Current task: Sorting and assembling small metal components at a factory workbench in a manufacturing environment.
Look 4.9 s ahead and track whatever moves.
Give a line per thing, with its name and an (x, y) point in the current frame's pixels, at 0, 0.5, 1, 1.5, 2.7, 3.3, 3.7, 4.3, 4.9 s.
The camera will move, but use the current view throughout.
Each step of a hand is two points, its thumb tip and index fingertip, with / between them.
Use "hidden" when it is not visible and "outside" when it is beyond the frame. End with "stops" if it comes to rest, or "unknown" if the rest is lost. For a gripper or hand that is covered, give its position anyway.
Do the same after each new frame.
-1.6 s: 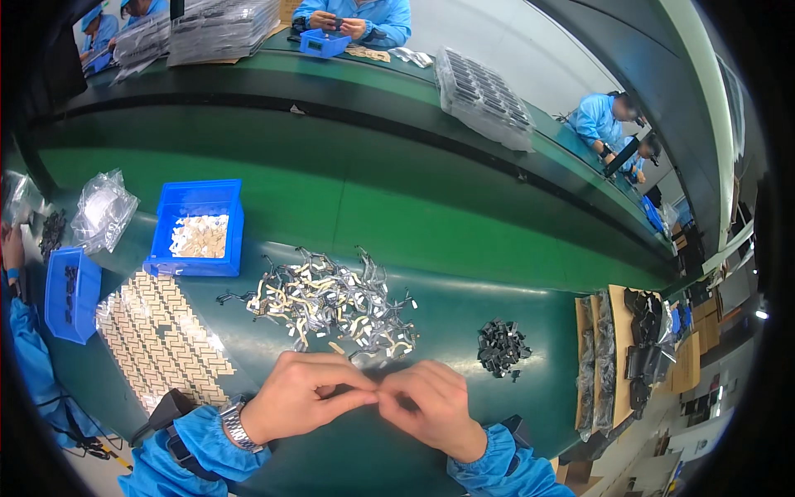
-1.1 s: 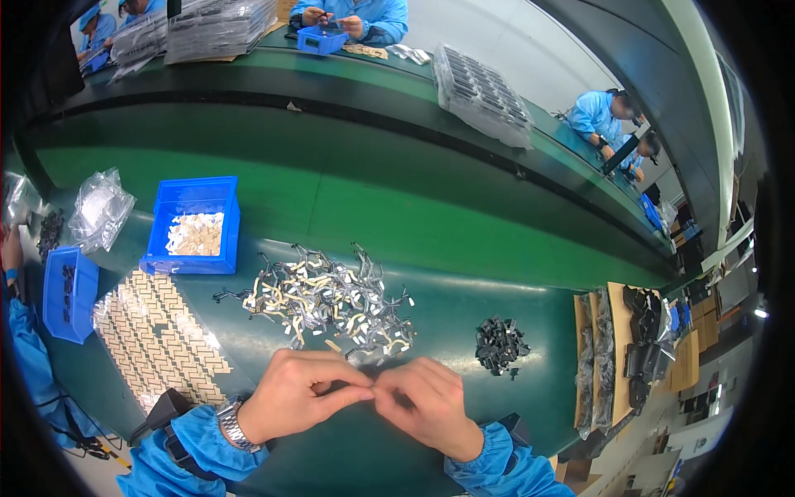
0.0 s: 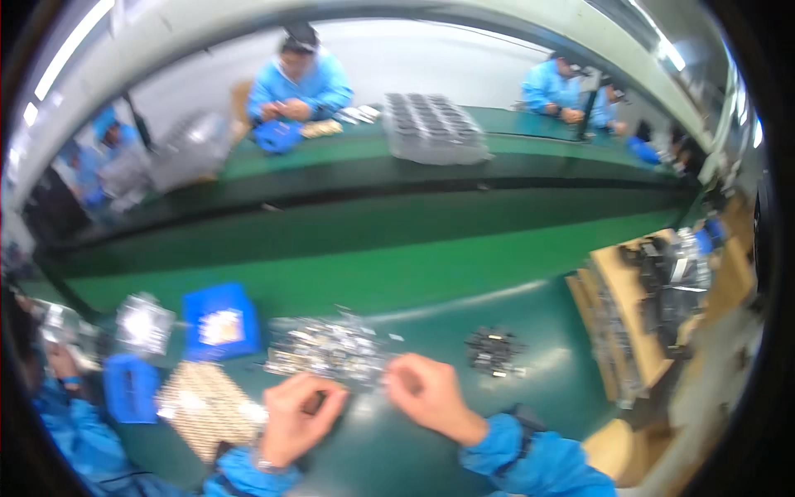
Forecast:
small black and silver component: (344, 390) (201, 302) (167, 339) (142, 368) hidden hidden hidden hidden hidden
small black and silver component: hidden hidden hidden hidden hidden (361, 410) (369, 415) (376, 413) (382, 412)
left hand: (341, 394)/(336, 394) (193, 307)/(195, 308) (143, 392)/(138, 373) (153, 387)/(153, 372) (335, 408)/(335, 399) (358, 408)/(358, 402) (367, 412)/(366, 416) (373, 419)/(371, 406) (370, 423)/(365, 412)
right hand: (391, 378)/(394, 370) (377, 383)/(384, 376) (379, 383)/(388, 382) (386, 379)/(395, 381) (383, 394)/(381, 389) (382, 427)/(378, 422) (385, 419)/(383, 417) (389, 412)/(385, 406) (388, 414)/(397, 409)

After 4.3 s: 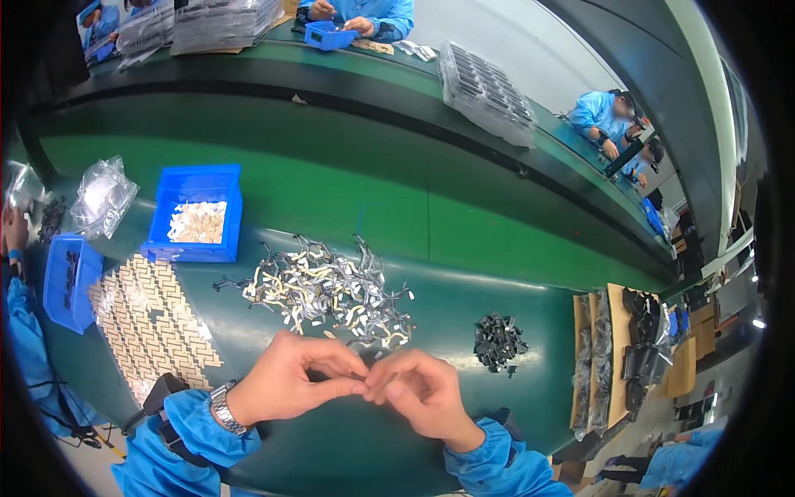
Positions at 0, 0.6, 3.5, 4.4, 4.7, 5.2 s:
small black and silver component: (368, 385) (373, 385) (369, 393) (370, 404) (373, 406) (372, 398)
left hand: (362, 391)/(362, 375) (357, 395)/(353, 381) (359, 403)/(357, 389) (359, 407)/(367, 397) (360, 408)/(366, 396) (362, 403)/(364, 388)
right hand: (385, 388)/(381, 379) (379, 388)/(392, 384) (373, 396)/(389, 393) (373, 404)/(369, 390) (375, 412)/(373, 403) (373, 408)/(376, 401)

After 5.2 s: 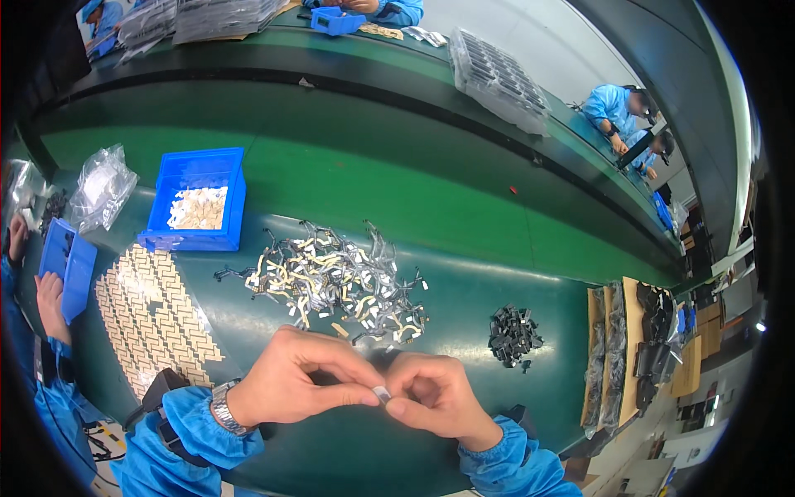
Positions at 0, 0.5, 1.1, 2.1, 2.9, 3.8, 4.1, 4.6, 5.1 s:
small black and silver component: (383, 395) (382, 396) (384, 384) (396, 371) (546, 293) (399, 330) (400, 323) (416, 319) (405, 327)
left hand: (372, 400)/(375, 384) (376, 402)/(384, 387) (370, 385)/(368, 373) (380, 376)/(377, 370) (374, 348)/(367, 344) (240, 355)/(265, 339) (172, 353)/(168, 331) (220, 364)/(227, 348) (215, 362)/(222, 348)
right hand: (384, 406)/(387, 398) (381, 395)/(382, 395) (399, 383)/(385, 368) (387, 384)/(389, 360) (543, 295)/(544, 292) (403, 330)/(407, 326) (405, 326)/(409, 324) (419, 321)/(420, 322) (408, 328)/(414, 326)

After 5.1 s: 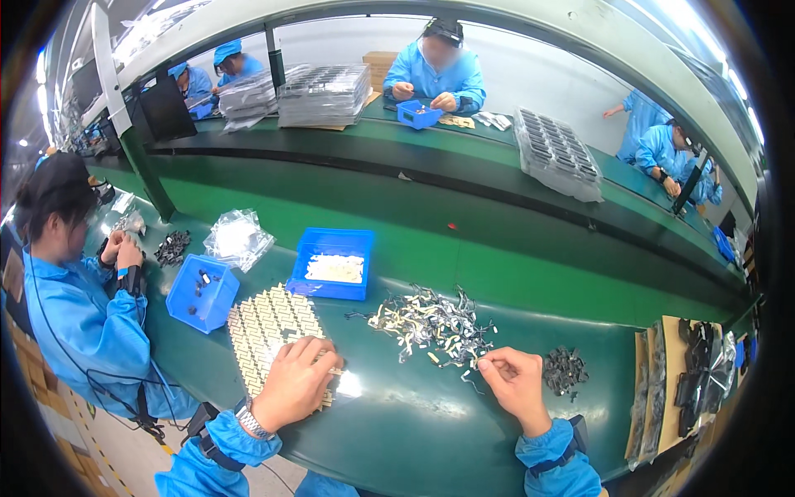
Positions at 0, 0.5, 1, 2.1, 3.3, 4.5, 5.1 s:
small black and silver component: (478, 362) (477, 362) (476, 363) (475, 362) hidden (472, 365) (460, 372)
small beige adhesive strip: hidden hidden hidden (337, 371) (335, 368) (330, 348) (459, 366)
left hand: (328, 378)/(338, 367) (325, 379)/(338, 367) (325, 378)/(340, 367) (326, 378)/(340, 367) (325, 377)/(336, 366) (320, 367)/(325, 358) (453, 369)/(450, 367)

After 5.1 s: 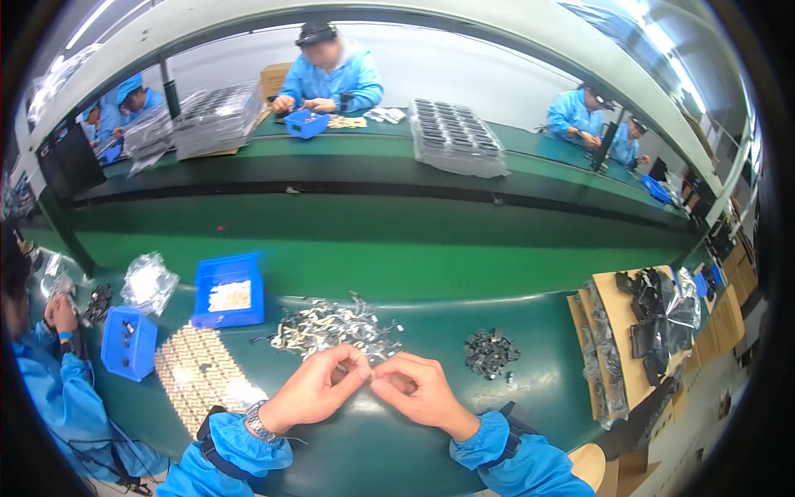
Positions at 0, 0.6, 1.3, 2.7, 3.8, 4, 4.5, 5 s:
small black and silver component: (373, 376) (377, 378) (379, 380) (386, 380) (396, 369) (380, 375) stops
left hand: (364, 375)/(363, 373) (368, 380)/(364, 378) (371, 384)/(366, 380) (376, 384)/(376, 380) (366, 382)/(371, 371) (359, 392)/(365, 381) stops
right hand: (373, 386)/(374, 376) (382, 381)/(384, 373) (385, 385)/(384, 377) (392, 379)/(394, 374) (409, 362)/(407, 374) (401, 375)/(395, 383) (380, 401)/(377, 398) (379, 399)/(380, 397)

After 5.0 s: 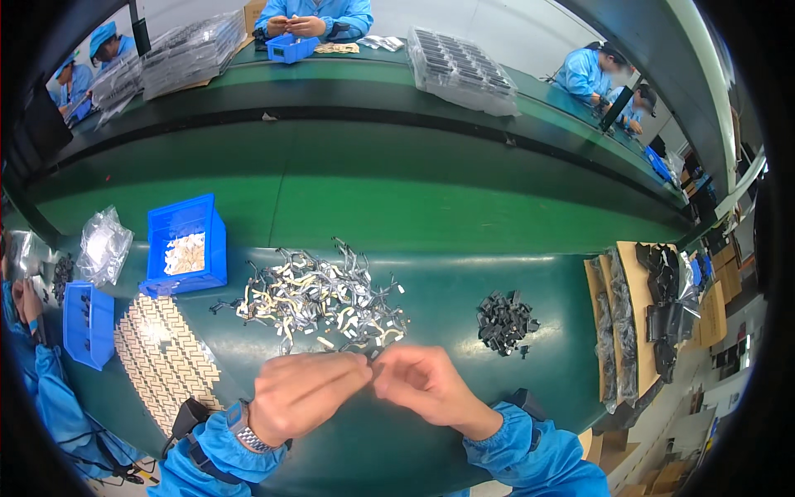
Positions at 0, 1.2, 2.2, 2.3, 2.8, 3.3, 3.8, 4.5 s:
small black and silver component: (373, 359) (380, 374) (358, 368) (356, 369) (371, 371) (303, 316) (119, 210) (97, 301)
left hand: (349, 378)/(355, 368) (375, 380)/(374, 368) (354, 375)/(351, 364) (351, 375)/(349, 365) (364, 375)/(363, 368) (305, 326)/(302, 323) (115, 228)/(119, 209) (106, 335)/(108, 320)
right hand: (374, 386)/(374, 381) (386, 373)/(387, 369) (364, 369)/(369, 363) (363, 369)/(367, 364) (375, 377)/(381, 371) (390, 354)/(398, 347) (375, 353)/(384, 347) (375, 355)/(385, 348)

